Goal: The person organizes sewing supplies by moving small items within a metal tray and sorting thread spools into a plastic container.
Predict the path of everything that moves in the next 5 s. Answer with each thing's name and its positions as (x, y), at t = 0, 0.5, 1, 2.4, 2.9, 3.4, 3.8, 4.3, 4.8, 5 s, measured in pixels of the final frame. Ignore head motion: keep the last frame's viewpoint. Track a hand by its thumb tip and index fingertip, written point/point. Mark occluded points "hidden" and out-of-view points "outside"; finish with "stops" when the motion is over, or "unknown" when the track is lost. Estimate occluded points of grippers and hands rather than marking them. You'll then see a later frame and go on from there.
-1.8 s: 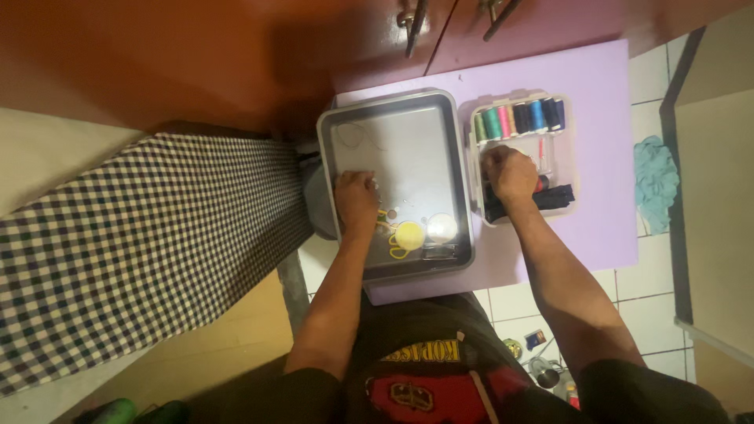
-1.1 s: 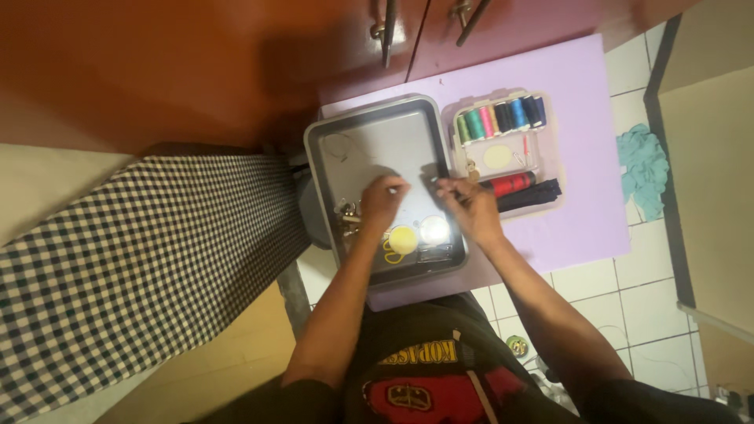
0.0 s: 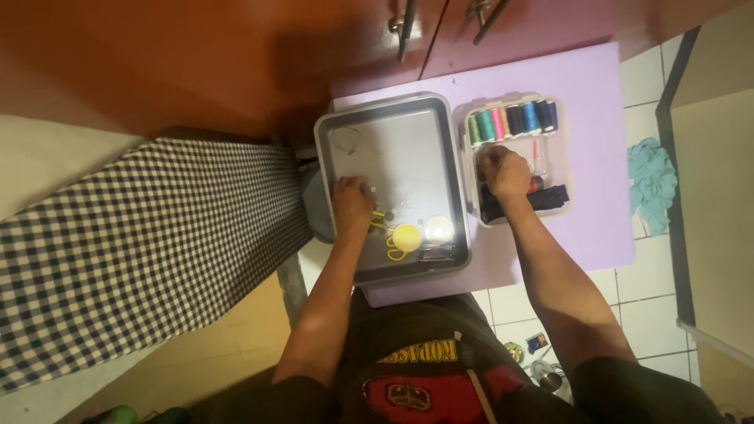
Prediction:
round brown button: hidden hidden hidden hidden hidden hidden (403, 195) (493, 164) (491, 156) (488, 156)
left hand: (365, 186)/(365, 180) (371, 188)/(369, 185) (373, 187)/(371, 185) (408, 183)/(407, 179) (368, 192)/(368, 190) (372, 195)/(371, 193) (407, 196)/(401, 190) (386, 197)/(382, 194) (349, 191)/(350, 193) (355, 197)/(354, 198)
right hand: (485, 159)/(489, 153) (495, 158)/(498, 158) (447, 187)/(446, 180) (489, 167)/(488, 168) (486, 160)/(489, 155) (484, 168)/(486, 168) (445, 196)/(445, 181) (493, 160)/(490, 161) (490, 158)/(493, 153) (500, 160)/(506, 153)

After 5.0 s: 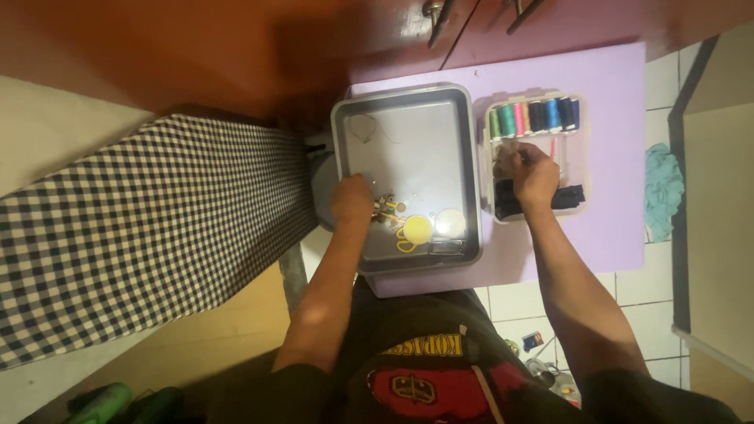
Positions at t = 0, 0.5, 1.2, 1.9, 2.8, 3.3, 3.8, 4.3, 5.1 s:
small white button: hidden hidden (424, 189) (497, 152) (490, 150) stops
small silver metal fastener: hidden hidden hidden hidden hidden (384, 185) (410, 186) (431, 192) (542, 158)
left hand: (362, 187)/(361, 188) (362, 186)/(359, 186) (421, 193)/(422, 193) (369, 179)/(370, 176) (377, 188)/(373, 191) (385, 181)/(382, 179) (401, 181)/(402, 184) (417, 191)/(420, 190) (371, 182)/(370, 179)
right hand: (511, 155)/(517, 149) (492, 169)/(495, 166) (432, 193)/(430, 185) (494, 150)/(496, 150) (494, 165)/(497, 161) (467, 182)/(466, 174) (414, 193)/(414, 185) (438, 196)/(437, 191) (544, 160)/(552, 168)

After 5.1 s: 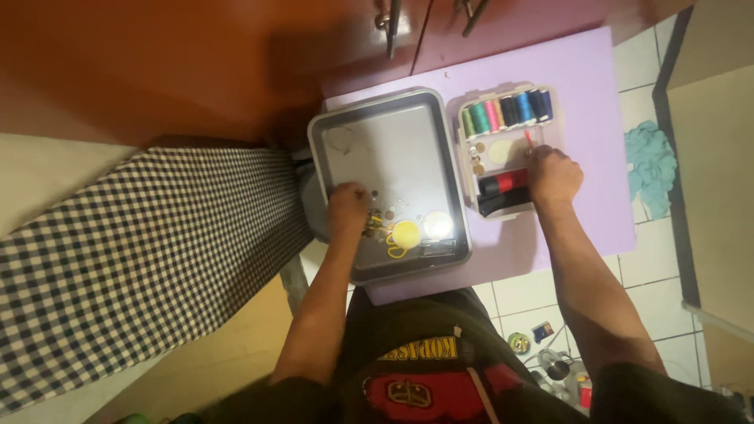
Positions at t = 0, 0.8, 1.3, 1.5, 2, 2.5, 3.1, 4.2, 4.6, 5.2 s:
left hand: (364, 192)/(363, 190) (414, 192)/(412, 190) (393, 196)/(392, 192) (385, 202)/(387, 195) (392, 202)/(392, 202) (430, 201)/(426, 200) (351, 189)/(352, 182) (418, 192)/(414, 187) (415, 191)/(411, 185) (373, 189)/(373, 189)
right hand: (533, 153)/(542, 160) (420, 198)/(420, 187) (478, 168)/(481, 164) (475, 173)/(474, 167) (467, 178)/(467, 169) (437, 206)/(439, 198) (536, 149)/(536, 149) (430, 194)/(429, 184) (489, 161)/(489, 158) (513, 156)/(516, 151)

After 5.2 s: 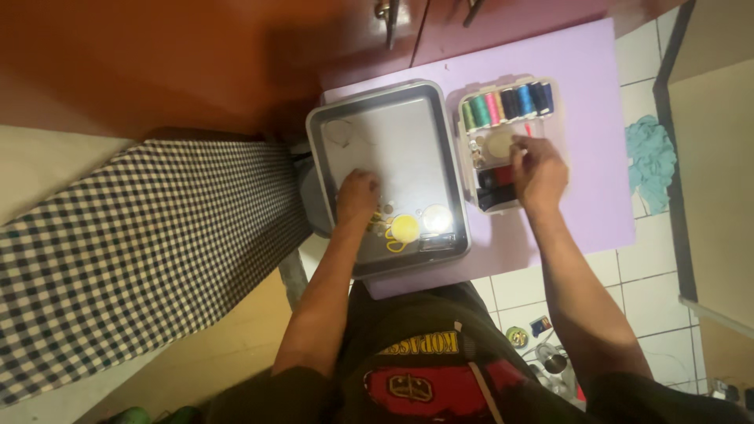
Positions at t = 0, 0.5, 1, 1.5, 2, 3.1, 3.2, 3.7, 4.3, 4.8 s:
round tan button: (388, 208) (390, 205) (392, 201) (428, 179) (479, 152) hidden hidden hidden (474, 135) (474, 135)
small metal hook: hidden hidden hidden hidden hidden hidden hidden hidden (432, 185) (534, 144)
left hand: (376, 181)/(376, 181) (379, 201)/(382, 197) (390, 198)/(385, 199) (391, 206)/(387, 202) (421, 187)/(419, 181) (375, 181)/(372, 175) (360, 181)/(358, 176) (369, 188)/(368, 188) (433, 187)/(426, 179) (379, 186)/(381, 183)
right hand: (518, 149)/(520, 143) (391, 208)/(391, 190) (393, 199)/(390, 194) (432, 188)/(433, 183) (482, 161)/(482, 156) (477, 137)/(481, 141) (474, 136)/(481, 137) (495, 146)/(501, 151) (439, 191)/(438, 187) (540, 143)/(542, 134)

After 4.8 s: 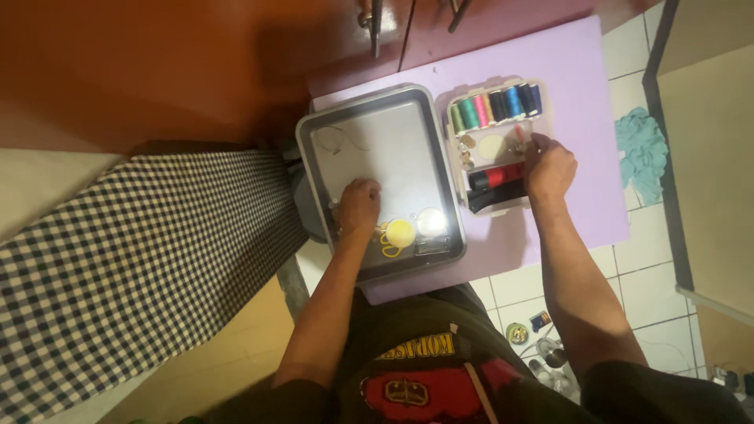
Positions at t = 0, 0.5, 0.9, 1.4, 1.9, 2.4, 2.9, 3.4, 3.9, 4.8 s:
left hand: (375, 190)/(377, 188) (371, 196)/(370, 198) (370, 198)/(366, 199) (373, 197)/(370, 199) (387, 196)/(381, 195) (369, 208)/(367, 207) (370, 201)/(367, 198) (372, 192)/(370, 189) (378, 195)/(376, 192) (439, 187)/(438, 184)
right hand: (534, 143)/(535, 133) (502, 153)/(506, 146) (437, 190)/(433, 182) (417, 201)/(417, 192) (394, 195)/(394, 189) (525, 134)/(530, 137) (499, 146)/(497, 137) (381, 210)/(377, 196) (444, 169)/(444, 164) (450, 194)/(447, 185)

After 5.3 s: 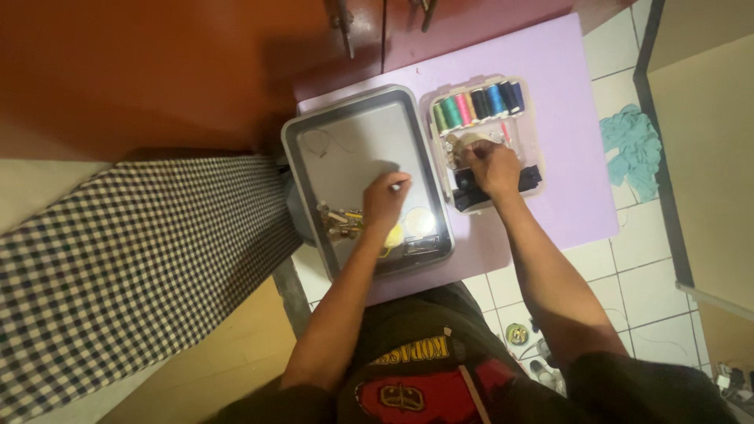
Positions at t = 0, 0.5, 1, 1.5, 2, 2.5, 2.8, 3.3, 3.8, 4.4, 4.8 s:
small yellow stick-shaped sewing tool: hidden hidden hidden hidden (364, 205) (371, 198) (389, 198) (456, 157) (516, 139) (511, 128) (511, 128)
small metal clasp: hidden hidden (376, 200) (465, 156) (521, 134) hidden hidden hidden hidden hidden hidden
left hand: (412, 183)/(409, 178) (345, 192)/(346, 189) (370, 202)/(370, 200) (374, 197)/(370, 193) (356, 200)/(358, 195) (371, 200)/(370, 194) (397, 199)/(394, 187) (389, 198)/(377, 174) (368, 207)/(362, 199) (375, 206)/(372, 196) (369, 195)/(371, 200)
right hand: (466, 151)/(469, 151) (468, 140)/(473, 142) (384, 208)/(386, 194) (468, 155)/(467, 151) (519, 132)/(525, 135) (415, 189)/(413, 177) (405, 199)/(403, 188) (463, 167)/(468, 161) (526, 141)/(531, 147) (403, 196)/(403, 188) (387, 203)/(385, 196)

